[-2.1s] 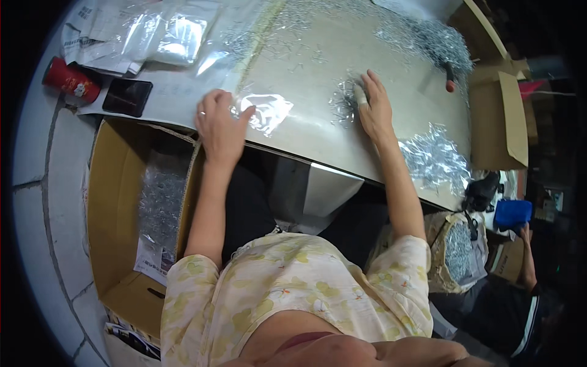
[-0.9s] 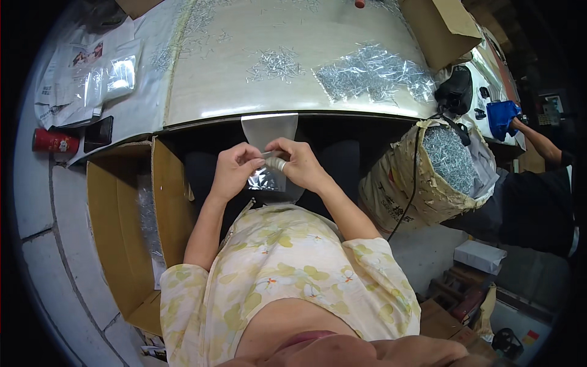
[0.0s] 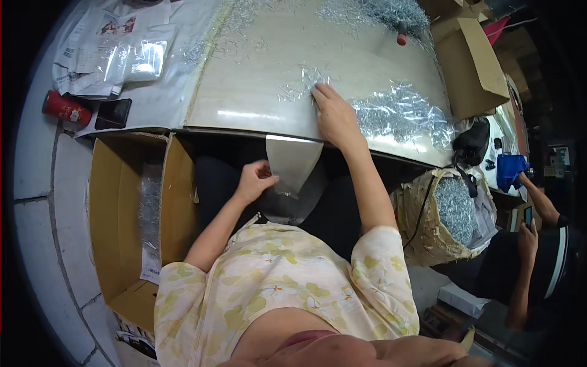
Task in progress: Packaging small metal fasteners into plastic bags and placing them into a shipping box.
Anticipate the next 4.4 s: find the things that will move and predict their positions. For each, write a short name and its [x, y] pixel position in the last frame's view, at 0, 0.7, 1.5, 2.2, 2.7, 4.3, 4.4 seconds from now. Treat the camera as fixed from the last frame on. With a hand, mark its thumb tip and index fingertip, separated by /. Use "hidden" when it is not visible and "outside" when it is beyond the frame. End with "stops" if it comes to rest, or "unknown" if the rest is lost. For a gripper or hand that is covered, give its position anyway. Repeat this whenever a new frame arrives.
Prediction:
small clear plastic bag: [286, 188] [284, 192] [286, 201] [290, 196] [288, 203] [280, 212] [280, 207]
bunch of small metal fasteners: [306, 83] [285, 157] [285, 194] [289, 194] [289, 201] [280, 212] [280, 206]
left hand: [277, 178]/[278, 167] [253, 160]/[278, 178] [289, 198]/[292, 189] [289, 203]/[295, 189] [285, 207]/[295, 194] [282, 192]/[294, 194] [282, 188]/[292, 189]
right hand: [322, 103]/[315, 90] [302, 143]/[299, 122] [297, 187]/[289, 173] [256, 72]/[257, 55] [294, 116]/[294, 97] [303, 181]/[301, 170] [303, 181]/[302, 170]

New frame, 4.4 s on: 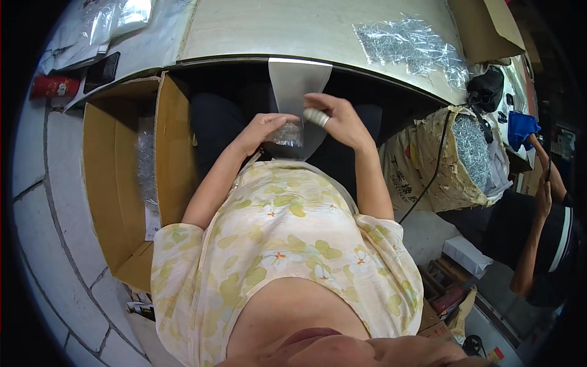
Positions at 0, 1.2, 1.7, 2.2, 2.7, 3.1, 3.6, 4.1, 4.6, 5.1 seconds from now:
small clear plastic bag: [286, 135] [293, 52] [366, 37] stops
small clear plastic bag: hidden hidden hidden [167, 11] [167, 11] [170, 19] [183, 26] [170, 25] [275, 110] [285, 146]
bunch of small metal fasteners: [286, 138] [291, 44] [366, 39] hidden hidden hidden hidden hidden hidden hidden
bunch of small metal fasteners: hidden hidden hidden outside outside outside outside [289, 13] [298, 14] [298, 14]
left hand: [287, 119]/[298, 121] [254, 100]/[276, 98] [262, 99]/[276, 96] [178, 46]/[186, 39] [173, 39]/[180, 32] [198, 45]/[185, 30] [204, 44]/[196, 33] [182, 34]/[179, 35] [273, 96]/[271, 94] [276, 140]/[272, 138]
right hand: [310, 109]/[308, 98] [305, 41]/[309, 43] [365, 42]/[374, 20] outside outside outside outside [287, 15]/outside [280, 91]/[284, 93] [306, 141]/[303, 136]

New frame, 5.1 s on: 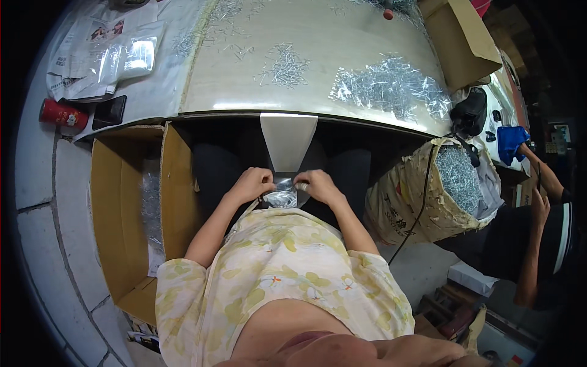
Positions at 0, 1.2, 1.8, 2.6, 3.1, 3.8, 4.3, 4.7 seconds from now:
small clear plastic bag: [281, 193] [291, 174] [285, 179] [287, 179] [286, 179] [283, 180] [283, 161] [339, 95]
bunch of small metal fasteners: [286, 67] [288, 173] [284, 178] [284, 179] [282, 181] [281, 184] [284, 167] [340, 96]
left hand: [272, 187]/[268, 185] [260, 147]/[295, 153] [289, 180]/[291, 172] [284, 187]/[292, 170] [289, 185]/[293, 171] [277, 160]/[292, 168] [275, 160]/[278, 150] [249, 153]/[262, 148]
right hand: [300, 187]/[297, 183] [317, 153]/[302, 137] [295, 166]/[287, 154] [297, 158]/[294, 150] [296, 167]/[288, 159] [294, 166]/[295, 153] [286, 156]/[287, 148] [346, 95]/[355, 92]

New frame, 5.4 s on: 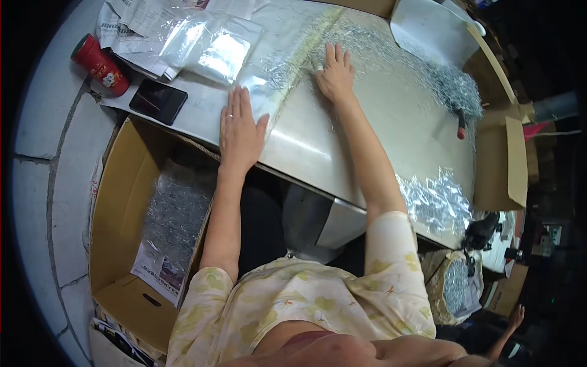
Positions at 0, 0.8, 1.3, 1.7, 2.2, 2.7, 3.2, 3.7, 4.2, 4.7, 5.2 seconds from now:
small clear plastic bag: [251, 94] [307, 159] [335, 237] [309, 261] [323, 243] stops
bunch of small metal fasteners: [330, 57] [345, 124] [368, 160] [368, 160] [368, 160] [344, 205] [325, 241] [324, 244] stops
left hand: [264, 116]/[247, 94] [295, 178]/[295, 161] [330, 214]/[327, 217] [314, 243]/[314, 241] [316, 233]/[315, 221] [304, 208]/[318, 221] [309, 218]/[333, 230] [321, 246]/[324, 236] [311, 250]/[323, 239] [310, 252]/[322, 242] [319, 254]/[325, 241]
right hand: [315, 65]/[328, 47] [344, 138]/[352, 116] [333, 224]/[338, 215] [325, 254]/[324, 250] [370, 215]/[374, 203] [352, 189]/[358, 168] [361, 242]/[361, 231] [345, 243]/[344, 227] [340, 150]/[343, 131] [360, 225]/[354, 211] [331, 251]/[325, 238]

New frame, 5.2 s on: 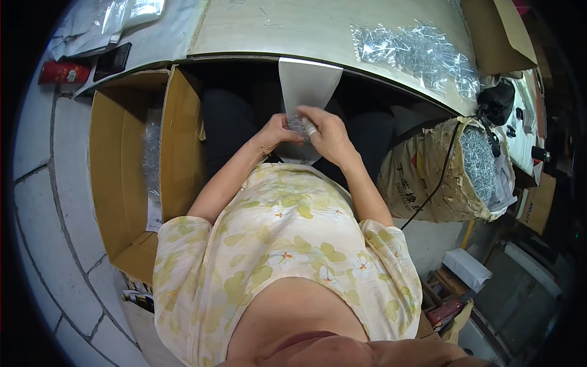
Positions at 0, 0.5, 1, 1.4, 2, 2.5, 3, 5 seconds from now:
small clear plastic bag: [297, 128] [294, 136] [301, 102] [325, 47] [348, 40] stops
bunch of small metal fasteners: [297, 127] [294, 138] [301, 104] [324, 47] [348, 40] stops
left hand: [302, 140]/[307, 126] [293, 112]/[306, 124] [291, 99]/[295, 84] [255, 87]/[271, 82] [315, 87]/[320, 71] [424, 85]/[435, 65] [425, 65]/[424, 62] [339, 111]/[343, 112]
right hand: [309, 131]/[297, 116] [321, 105]/[320, 95] [309, 91]/[309, 84] [341, 45]/[342, 45] [442, 106]/[445, 100] [439, 101]/[445, 95] [433, 90]/[437, 88] [441, 104]/[439, 103]

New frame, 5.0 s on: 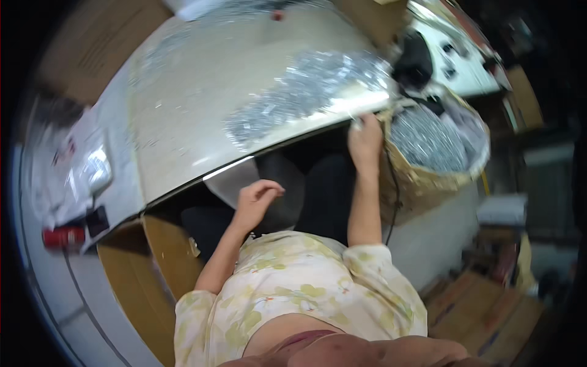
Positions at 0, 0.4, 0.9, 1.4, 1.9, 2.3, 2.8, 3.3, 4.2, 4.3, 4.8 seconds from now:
left hand: [278, 190]/[283, 188] [268, 180]/[273, 179] [267, 190]/[269, 188] [254, 200]/[256, 197] [240, 194]/[241, 195] [242, 193]/[246, 193] [248, 215]/[253, 212] [237, 226]/[238, 222] [200, 226]/[201, 225] [202, 223]/[203, 222] [191, 245]/[196, 244]
right hand: [361, 119]/[361, 118] [281, 184]/[276, 179] [276, 190]/[271, 186] [258, 201]/[257, 200] [246, 197]/[244, 189] [241, 209]/[230, 190] [243, 217]/[237, 211] [221, 223]/[222, 221] [205, 224]/[203, 220] [208, 222]/[206, 218] [210, 229]/[214, 233]

